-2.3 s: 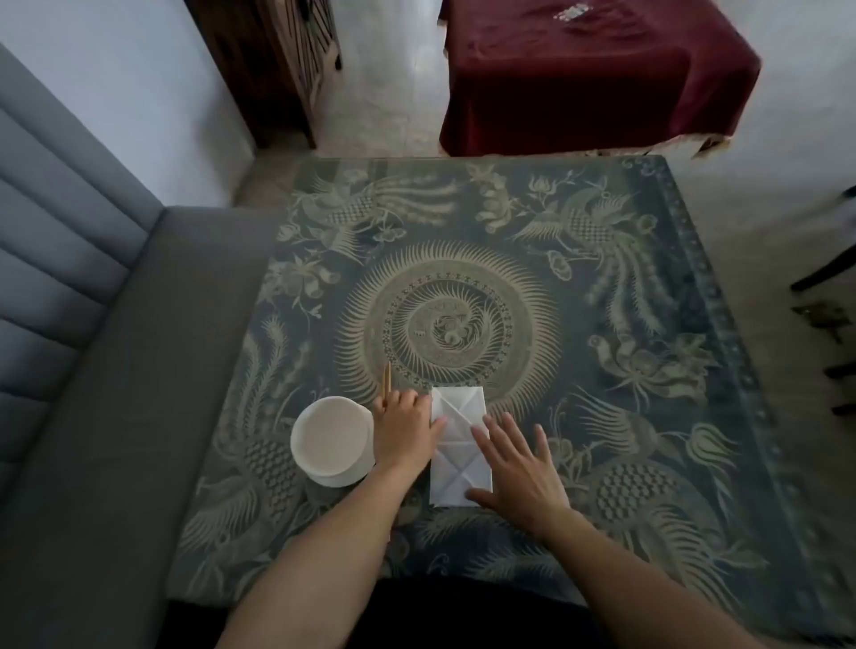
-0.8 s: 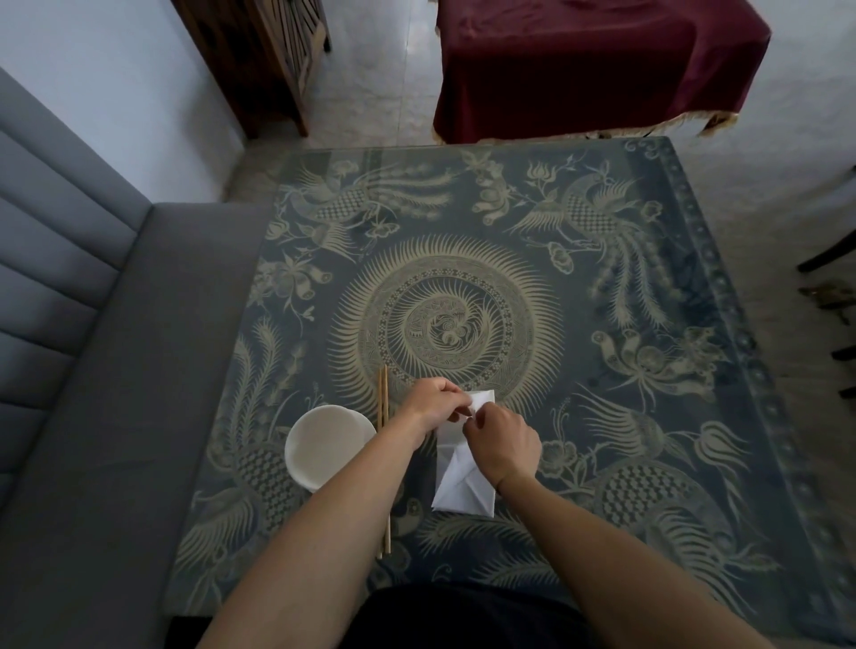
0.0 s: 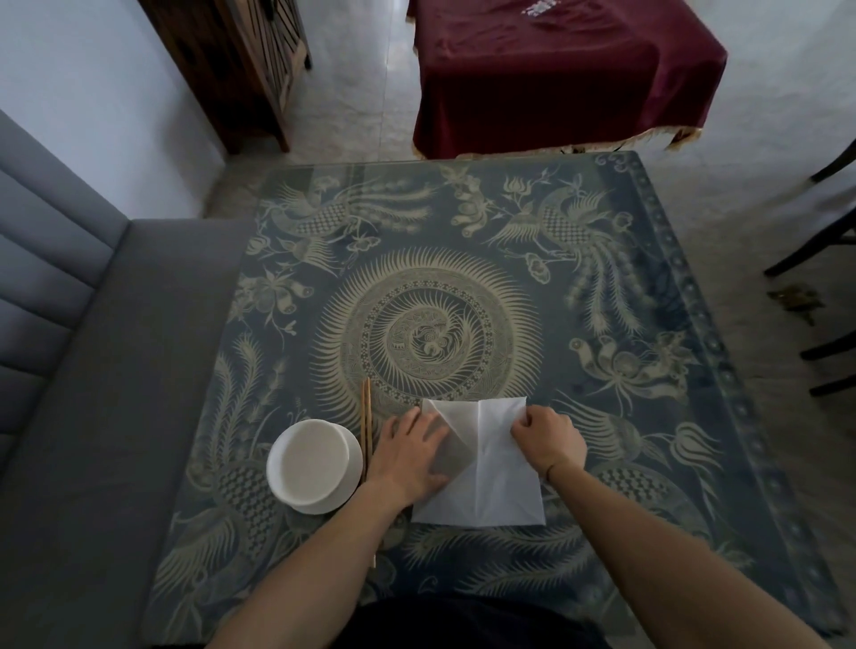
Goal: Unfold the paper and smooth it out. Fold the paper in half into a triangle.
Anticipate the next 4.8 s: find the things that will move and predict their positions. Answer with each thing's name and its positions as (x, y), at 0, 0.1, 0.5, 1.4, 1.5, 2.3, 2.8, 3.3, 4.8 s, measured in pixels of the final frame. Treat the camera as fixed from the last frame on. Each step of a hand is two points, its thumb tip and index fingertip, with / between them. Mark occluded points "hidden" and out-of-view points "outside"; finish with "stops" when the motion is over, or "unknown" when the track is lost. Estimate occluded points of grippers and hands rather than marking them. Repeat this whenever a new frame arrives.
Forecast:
left hand: (447, 474)/(443, 422) (447, 474)/(442, 423) (444, 474)/(439, 424) (446, 511)/(447, 406) (442, 513)/(445, 406) (445, 504)/(437, 409) (433, 516)/(428, 408) (447, 444)/(438, 394) (522, 403)/(516, 399)
right hand: (525, 424)/(528, 436) (528, 421)/(531, 434) (535, 428)/(535, 436) (487, 516)/(504, 410) (493, 518)/(508, 409) (484, 516)/(504, 417) (493, 520)/(520, 417) (503, 503)/(515, 450) (441, 549)/(434, 498)

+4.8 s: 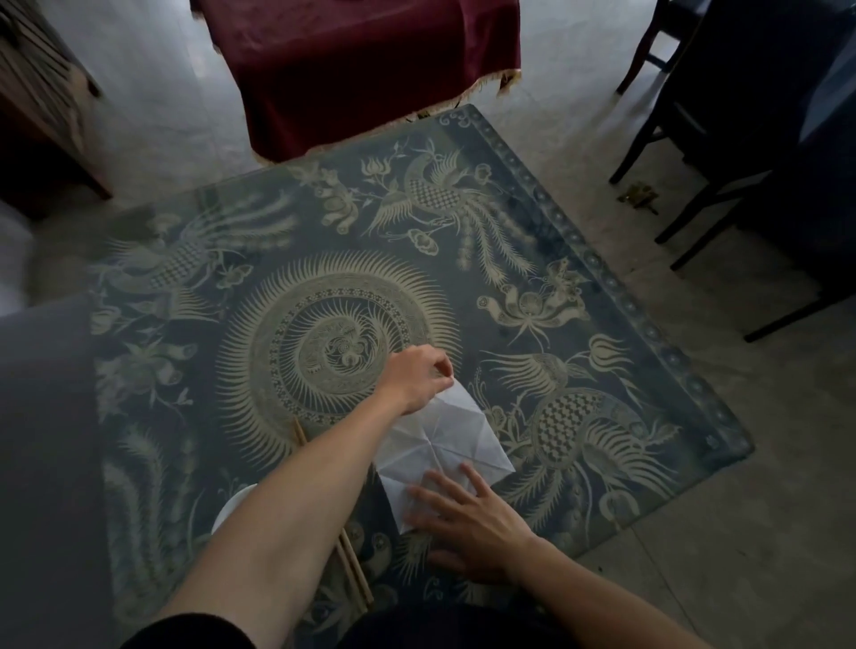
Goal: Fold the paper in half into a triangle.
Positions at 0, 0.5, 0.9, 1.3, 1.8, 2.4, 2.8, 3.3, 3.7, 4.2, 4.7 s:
white paper napkin: (439, 450) (435, 449) (440, 466) (435, 480) (431, 475) (427, 473) (439, 469) (430, 475) (422, 468) (426, 472) (428, 461)
left hand: (454, 378)/(448, 375) (438, 405)/(432, 399) (433, 447)/(429, 442) (424, 488)/(420, 481) (415, 513)/(415, 508) (404, 499)/(413, 494) (436, 488)/(434, 441) (414, 476)/(403, 430) (392, 459)/(372, 414) (410, 462)/(392, 417) (425, 464)/(412, 424)
right hand: (430, 550)/(406, 505) (417, 521)/(409, 460) (436, 550)/(422, 507) (481, 518)/(479, 461) (461, 547)/(463, 476) (457, 541)/(451, 479) (451, 518)/(451, 465) (455, 507)/(469, 453) (494, 501)/(506, 455) (494, 480)/(506, 434) (439, 486)/(442, 441)

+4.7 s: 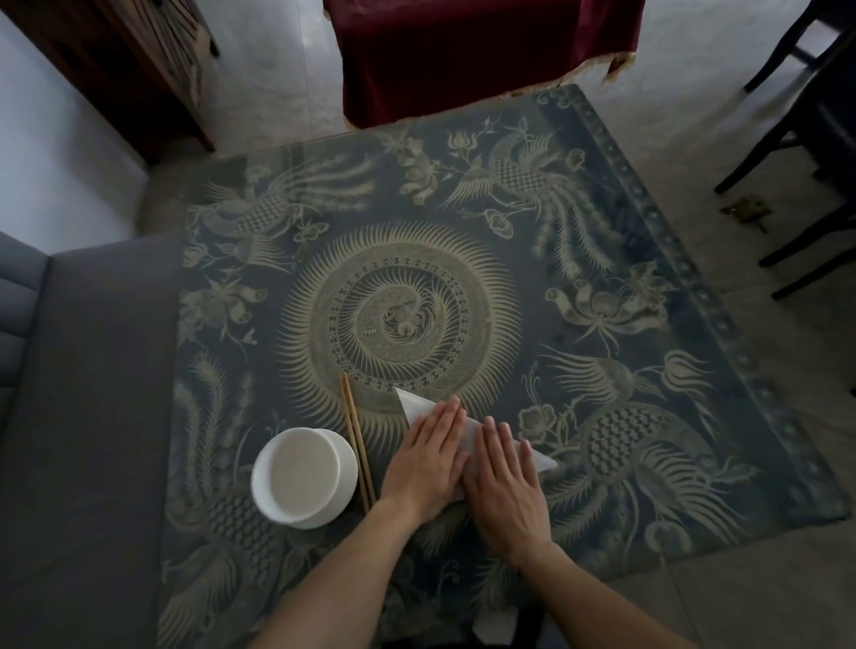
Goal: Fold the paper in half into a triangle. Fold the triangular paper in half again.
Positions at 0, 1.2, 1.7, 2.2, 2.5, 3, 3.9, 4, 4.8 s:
white paper napkin: (467, 444) (464, 449) (467, 449) (452, 452) (452, 455) (455, 457) (456, 451) (463, 455) (499, 459)
left hand: (463, 446)/(457, 404) (463, 466)/(445, 418) (463, 459)/(443, 411) (399, 393)/(405, 381) (402, 396)/(402, 395) (408, 395)/(407, 394) (444, 401)/(448, 397) (454, 405)/(457, 401) (518, 448)/(519, 440)
right hand: (473, 472)/(485, 427) (492, 506)/(499, 450) (501, 520)/(494, 464) (497, 507)/(485, 469) (503, 506)/(487, 469) (502, 508)/(488, 472) (487, 498)/(476, 462) (503, 498)/(491, 466) (595, 529)/(567, 498)

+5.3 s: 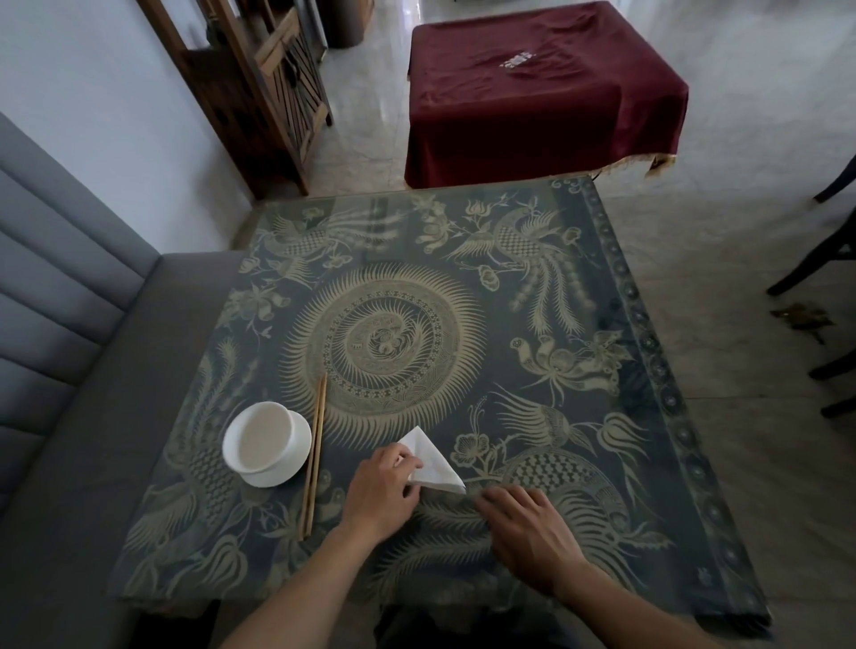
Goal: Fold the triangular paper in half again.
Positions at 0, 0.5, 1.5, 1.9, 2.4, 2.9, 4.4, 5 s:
white paper napkin: (424, 467) (412, 463) (403, 464) (406, 468) (418, 465) (419, 452) (408, 462) (422, 457)
left hand: (415, 484)/(418, 463) (391, 514)/(399, 463) (399, 496)/(401, 445) (390, 502)/(389, 450) (395, 489)/(397, 441) (407, 475)/(409, 430) (406, 480)/(407, 434) (418, 456)/(427, 416)
right hand: (495, 541)/(477, 506) (449, 548)/(450, 487) (398, 489)/(416, 440) (420, 514)/(436, 468) (446, 509)/(455, 471) (431, 468)/(439, 436) (402, 473)/(415, 424) (413, 473)/(436, 431)

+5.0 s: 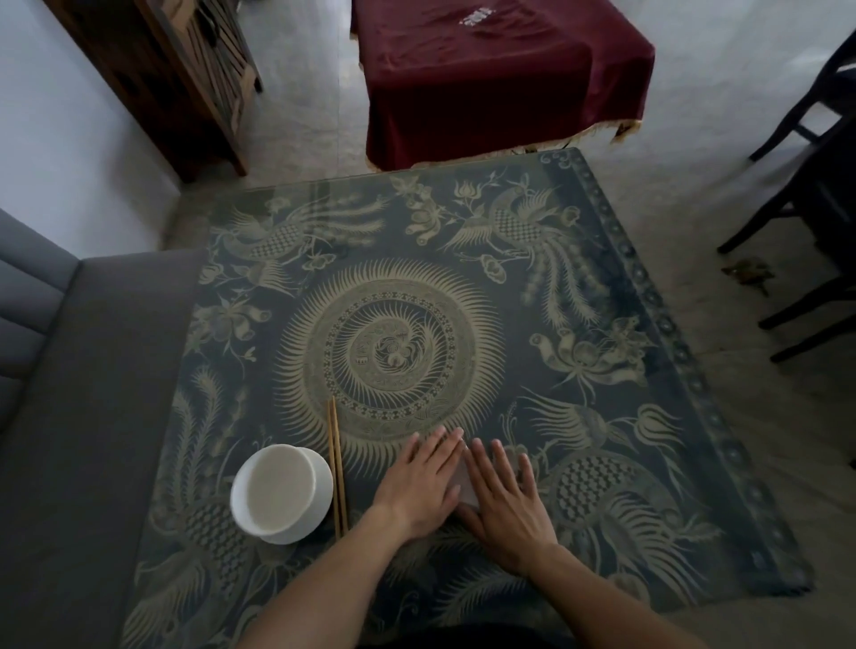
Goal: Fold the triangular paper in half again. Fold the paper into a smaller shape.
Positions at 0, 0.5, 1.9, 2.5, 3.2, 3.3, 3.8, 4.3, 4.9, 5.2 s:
white paper napkin: (464, 482) (466, 484) (453, 478) (454, 474) (466, 476) (469, 475) (468, 480) (467, 482) (467, 478) (471, 453)
left hand: (459, 482)/(460, 434) (461, 492)/(457, 437) (426, 473)/(404, 436) (433, 475)/(423, 472) (456, 470)/(453, 465) (464, 476)/(460, 469) (480, 513)/(473, 487) (469, 536)/(472, 507) (450, 524)/(454, 497) (446, 528)/(448, 490)
right hand: (459, 503)/(474, 450) (499, 554)/(509, 499) (484, 532)/(480, 483) (473, 538)/(465, 494) (483, 532)/(474, 502) (482, 532)/(473, 502) (507, 551)/(495, 522) (510, 542)/(496, 520) (498, 510)/(484, 495) (463, 514)/(458, 472)

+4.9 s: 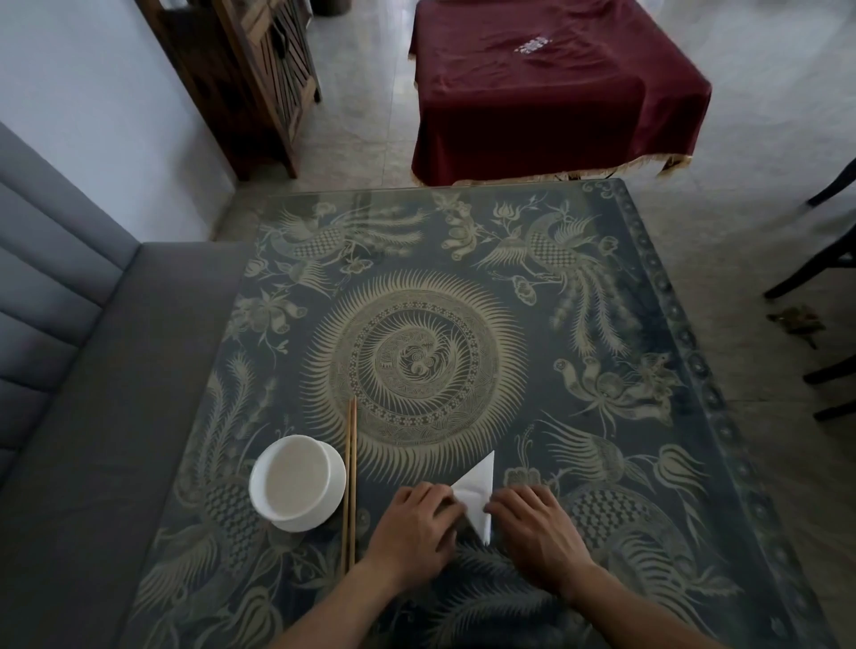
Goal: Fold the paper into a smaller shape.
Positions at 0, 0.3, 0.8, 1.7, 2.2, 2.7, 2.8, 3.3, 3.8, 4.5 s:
white paper napkin: (476, 494) (483, 469) (476, 496) (481, 504) (473, 497) (474, 498) (479, 499) (478, 498) stops
left hand: (454, 536)/(461, 510) (449, 541)/(456, 503) (443, 539)/(456, 503) (452, 541)/(484, 481) (478, 604)/(489, 532) (458, 529)/(458, 477) (475, 526)/(472, 472) (474, 538)/(464, 482) (456, 543)/(451, 489) (476, 597)/(479, 530)
right hand: (504, 530)/(491, 513) (469, 528)/(468, 487) (492, 496)/(494, 457) (485, 558)/(487, 452) (490, 571)/(487, 452) (473, 514)/(485, 450) (474, 519)/(486, 452) (475, 530)/(487, 452) (480, 514)/(488, 448) (486, 533)/(479, 471)

